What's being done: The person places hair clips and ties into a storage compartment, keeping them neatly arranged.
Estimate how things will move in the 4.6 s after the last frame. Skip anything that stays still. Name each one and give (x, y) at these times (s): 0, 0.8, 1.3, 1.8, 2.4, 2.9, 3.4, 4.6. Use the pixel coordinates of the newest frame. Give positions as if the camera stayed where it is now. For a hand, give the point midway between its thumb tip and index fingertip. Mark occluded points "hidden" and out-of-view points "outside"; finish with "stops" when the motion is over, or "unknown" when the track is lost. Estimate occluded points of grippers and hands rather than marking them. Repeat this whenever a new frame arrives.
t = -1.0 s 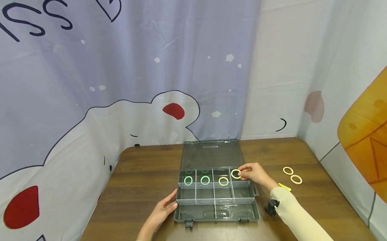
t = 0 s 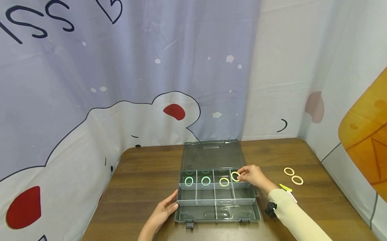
right hand: (235, 175) (235, 173) (241, 168) (261, 165) (292, 171) (294, 176) (294, 178) (294, 181)

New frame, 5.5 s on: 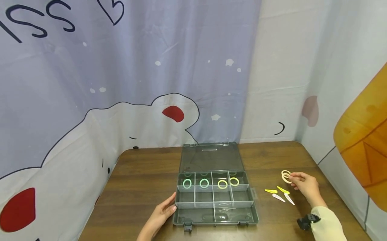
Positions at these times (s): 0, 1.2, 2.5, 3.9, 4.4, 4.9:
cream hair tie: (287, 178) (235, 176) (188, 189) (181, 194) (181, 194) (186, 198)
right hand: (286, 175) (235, 173) (188, 185) (181, 191) (181, 191) (184, 189)

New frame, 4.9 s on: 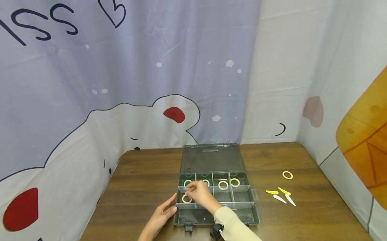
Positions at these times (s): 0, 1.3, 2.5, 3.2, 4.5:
right hand: (185, 190) (211, 168) (271, 150) (286, 165) (284, 176)

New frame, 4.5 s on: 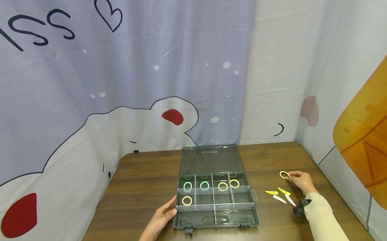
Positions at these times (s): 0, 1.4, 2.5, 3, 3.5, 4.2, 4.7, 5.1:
cream hair tie: (285, 175) (273, 168) (243, 167) (223, 176) (208, 184) (200, 194) (200, 195) (203, 200)
right hand: (284, 175) (273, 167) (244, 166) (224, 174) (209, 181) (201, 191) stops

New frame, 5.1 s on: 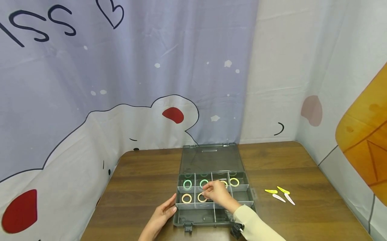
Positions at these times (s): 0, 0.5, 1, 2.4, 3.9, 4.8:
yellow hair clip: (271, 191) (271, 191) (271, 191) (270, 191) (269, 186) (256, 175)
right hand: (201, 191) (210, 183) (235, 174) (270, 188) (268, 186) (255, 176)

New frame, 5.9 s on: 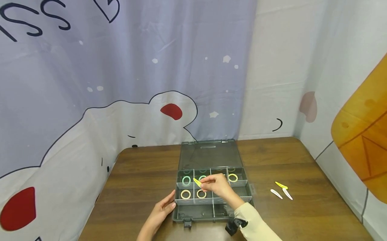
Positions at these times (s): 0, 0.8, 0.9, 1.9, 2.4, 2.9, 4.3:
yellow hair clip: (198, 183) (182, 203) (181, 204) (181, 213) stops
right hand: (199, 183) (183, 203) (182, 204) (183, 211) (184, 209) (195, 192) (273, 173)

